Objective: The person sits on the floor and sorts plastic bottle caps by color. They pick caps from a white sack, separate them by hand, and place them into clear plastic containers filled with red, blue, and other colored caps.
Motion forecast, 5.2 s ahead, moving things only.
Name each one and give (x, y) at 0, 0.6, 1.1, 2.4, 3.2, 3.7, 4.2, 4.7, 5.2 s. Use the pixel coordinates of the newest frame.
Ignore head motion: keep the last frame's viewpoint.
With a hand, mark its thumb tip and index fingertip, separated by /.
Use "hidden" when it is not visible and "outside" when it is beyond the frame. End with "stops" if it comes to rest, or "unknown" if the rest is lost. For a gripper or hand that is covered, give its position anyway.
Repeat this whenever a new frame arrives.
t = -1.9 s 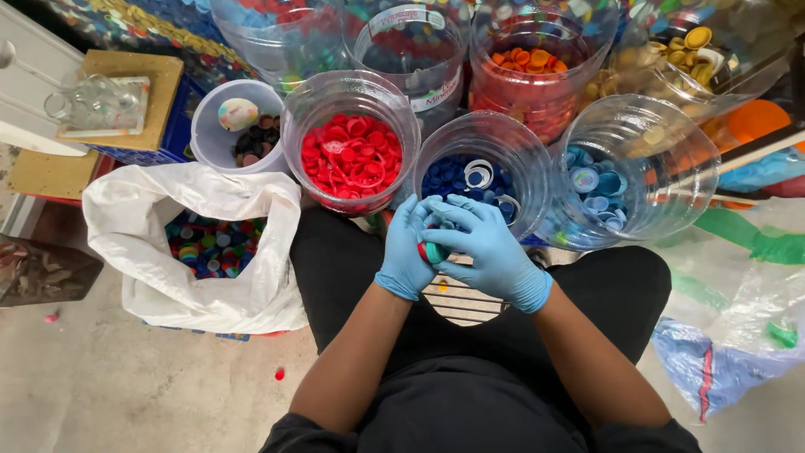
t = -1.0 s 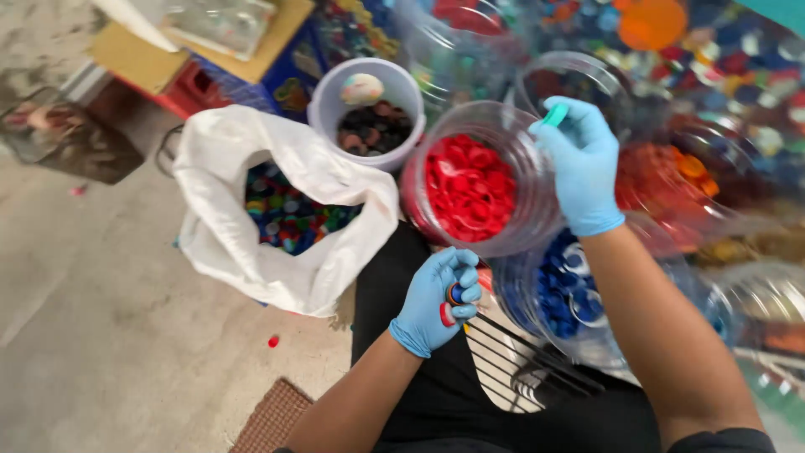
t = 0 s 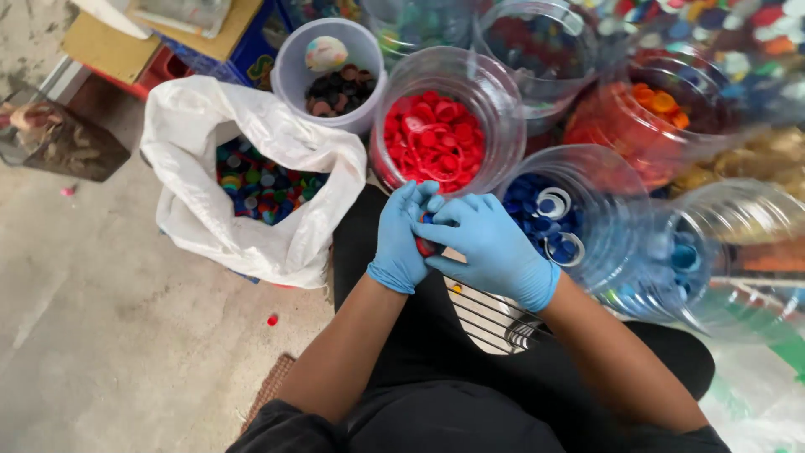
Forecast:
red bottle cap: (425, 247) (549, 248) (553, 252) (563, 259) (525, 233) (473, 200) (491, 193) hidden hidden
white cap liner: hidden hidden (556, 253) hidden (607, 207) hidden hidden hidden hidden
orange bottle cap: hidden hidden hidden hidden (509, 259) (453, 231) (463, 231) (455, 215) (510, 226)
teal bottle cap: hidden hidden hidden hidden hidden (449, 241) (463, 238) (449, 220) (449, 161)
left hand: (414, 182)/(435, 185) (542, 248)/(547, 240) (548, 249)/(556, 240) (560, 261)/(569, 265) (532, 229)/(541, 234) (475, 195)/(488, 190) (471, 182)/(488, 190) (458, 206)/(460, 163) (508, 216)/(512, 202)
right hand: (427, 261)/(417, 229) (548, 265)/(563, 233) (552, 261)/(571, 235) (561, 276)/(584, 251) (599, 200)/(604, 207) (569, 58)/(573, 25) (484, 200)/(485, 167) (461, 219)/(456, 175) (504, 238)/(518, 207)

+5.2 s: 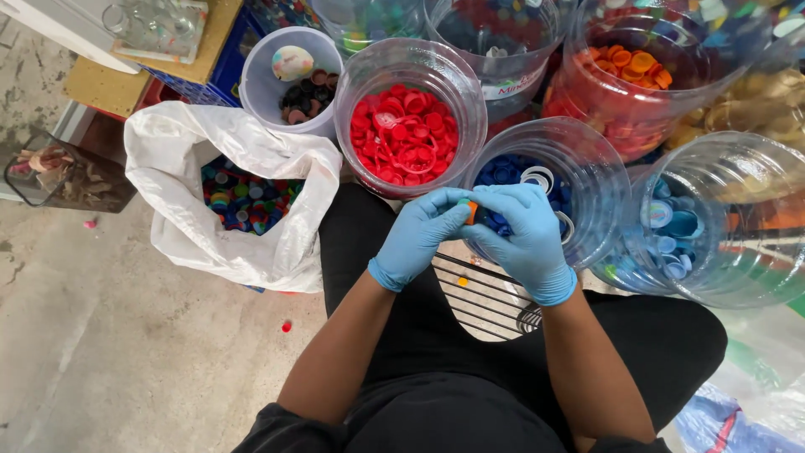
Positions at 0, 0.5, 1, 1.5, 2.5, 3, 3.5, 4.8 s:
orange bottle cap: (472, 213) (514, 214) (513, 192) (512, 200) (528, 223) (518, 221) (509, 223) (489, 223)
dark blue bottle cap: hidden hidden hidden hidden (533, 226) (526, 227) (514, 233) (493, 233)
teal bottle cap: (407, 154) (401, 96) hidden hidden hidden hidden hidden hidden
left hand: (470, 203)/(475, 188) (411, 104)/(403, 81) outside (516, 214)/(521, 184) (524, 231)/(525, 200) (515, 230)/(517, 205) (501, 223)/(502, 215) (483, 216)/(486, 212)
right hand: (466, 225)/(474, 192) (501, 227)/(517, 194) (509, 206)/(517, 171) (505, 206)/(522, 185) (531, 236)/(558, 199) (531, 239)/(551, 207) (519, 246)/(535, 217) (490, 233)/(515, 216)

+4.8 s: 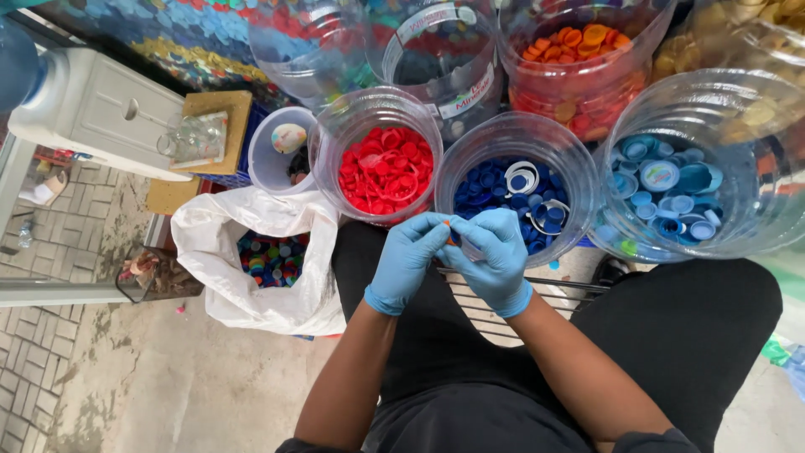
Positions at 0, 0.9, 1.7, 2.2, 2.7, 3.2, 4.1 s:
orange bottle cap: (448, 226) (395, 192) (454, 212) (427, 188) (420, 193) (588, 8) hidden
dark blue bottle cap: (454, 235) (401, 190) (457, 190) (489, 189) hidden hidden hidden
left hand: (449, 221)/(453, 217) (410, 206)/(399, 175) (455, 223)/(443, 187) (420, 193)/(433, 169) (423, 194)/(423, 178) (591, 33)/outside (294, 248)/(300, 247)
right hand: (443, 236)/(455, 214) (470, 221)/(464, 201) (454, 220)/(458, 189) (518, 187)/(496, 171) (550, 188)/(536, 173) (544, 269)/(521, 245) (504, 310)/(499, 298)

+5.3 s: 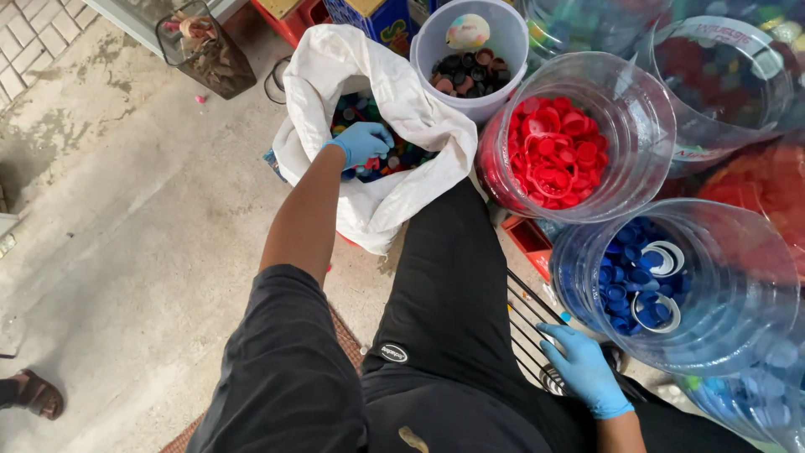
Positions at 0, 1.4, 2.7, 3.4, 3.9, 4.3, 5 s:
handful of mixed bottle caps: (372, 164) (493, 186) (524, 185) (537, 190) (546, 210) (608, 255) (640, 279)
red bottle cap: hidden (527, 174) (571, 167) hidden hidden hidden hidden
red bottle cap: hidden (492, 191) hidden (552, 201) hidden hidden hidden
light blue bottle cap: hidden hidden hidden hidden (564, 218) outside hidden
light blue bottle cap: hidden hidden hidden hidden hidden (617, 260) (651, 282)
green bottle cap: hidden (471, 196) (512, 195) (523, 207) (530, 226) (583, 262) (614, 283)
red bottle cap: hidden hidden hidden hidden hidden (586, 279) (616, 301)
left hand: (383, 150)/(390, 149) (502, 142)/(511, 133) (529, 142)/(538, 135) (538, 152)/(551, 145) (565, 164)/(586, 176) (636, 215)/(653, 225) (666, 234)/(687, 246)
right hand: (542, 342)/(538, 323) (504, 177)/(523, 147) (562, 180)/(588, 130) (519, 197)/(543, 132) (546, 210)/(582, 160) outside (727, 365)/(771, 348)

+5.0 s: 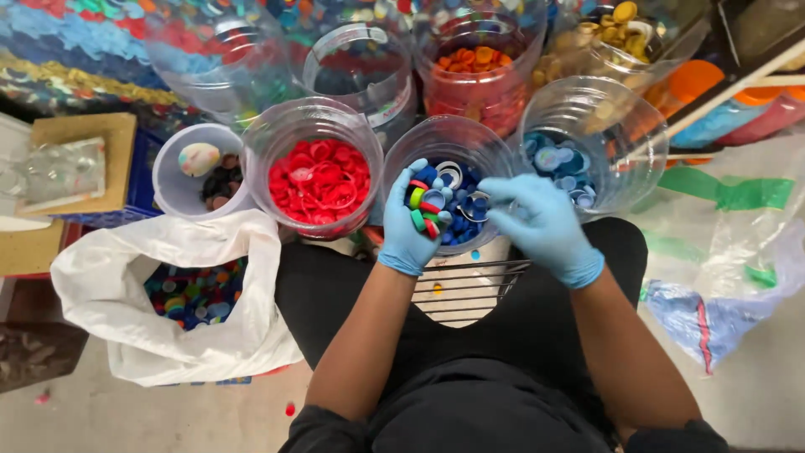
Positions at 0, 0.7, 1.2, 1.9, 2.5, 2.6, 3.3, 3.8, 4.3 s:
handful of mixed bottle caps: (426, 204) (417, 213) (425, 214) (438, 206) (374, 215) (353, 220) (280, 233) (303, 218) (327, 208)
green bottle cap: (418, 220) (409, 227) (413, 225) (428, 219) (371, 226) (337, 213) (191, 30) hidden hidden
red bottle cap: (430, 229) (421, 233) (424, 234) (439, 228) (373, 236) (362, 237) (293, 256) (313, 232) (330, 217)
left hand: (408, 168)/(425, 163) (404, 173)/(417, 166) (421, 174)/(436, 171) (429, 168)/(444, 165) (355, 180)/(367, 171) (335, 184)/(345, 178) (257, 206)/(265, 199) (270, 188)/(280, 174) (298, 183)/(308, 174)
right hand: (485, 209)/(485, 181) (437, 210)/(430, 206) (582, 145)/(591, 141) (550, 182)/(559, 148) (361, 239)/(347, 212) (331, 225)/(317, 197) outside (310, 240)/(281, 225) (327, 232)/(306, 212)

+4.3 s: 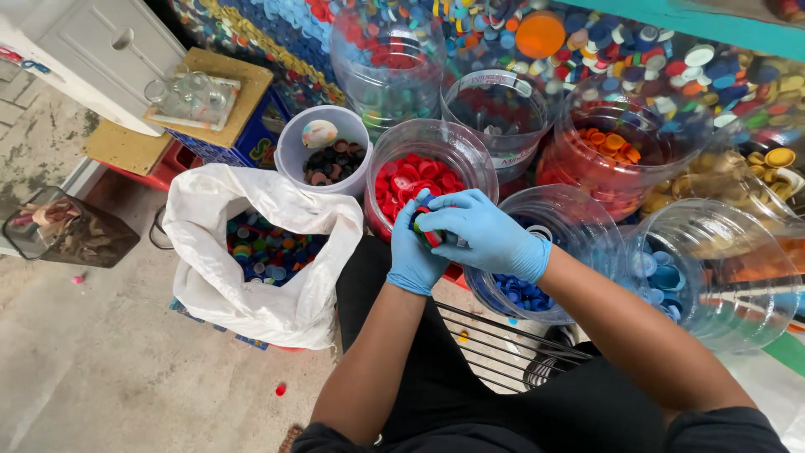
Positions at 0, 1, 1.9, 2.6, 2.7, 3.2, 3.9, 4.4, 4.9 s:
handful of mixed bottle caps: (429, 228) (437, 238) (441, 234) (445, 234) (445, 233) (447, 233) (434, 207) (427, 217) (428, 215)
red bottle cap: (433, 238) (438, 201) (452, 202) (442, 202) (443, 202) (444, 200) hidden hidden hidden
white cap liner: hidden (434, 200) (431, 194) (438, 189) (438, 187) (441, 182) (497, 159) (508, 145) hidden
left hand: (414, 195)/(425, 191) (423, 201)/(436, 202) (427, 195)/(432, 194) (434, 197)/(431, 190) (438, 197)/(436, 189) (441, 199)/(444, 197) (423, 181)/(436, 178) (421, 188)/(434, 182) (422, 184)/(438, 176)
right hand: (429, 251)/(419, 226) (429, 214)/(425, 189) (433, 194)/(425, 182) (435, 178)/(431, 175) (437, 175)/(430, 176) (445, 168)/(434, 174) (504, 151)/(494, 152) (512, 136)/(509, 138) (495, 117)/(499, 103)

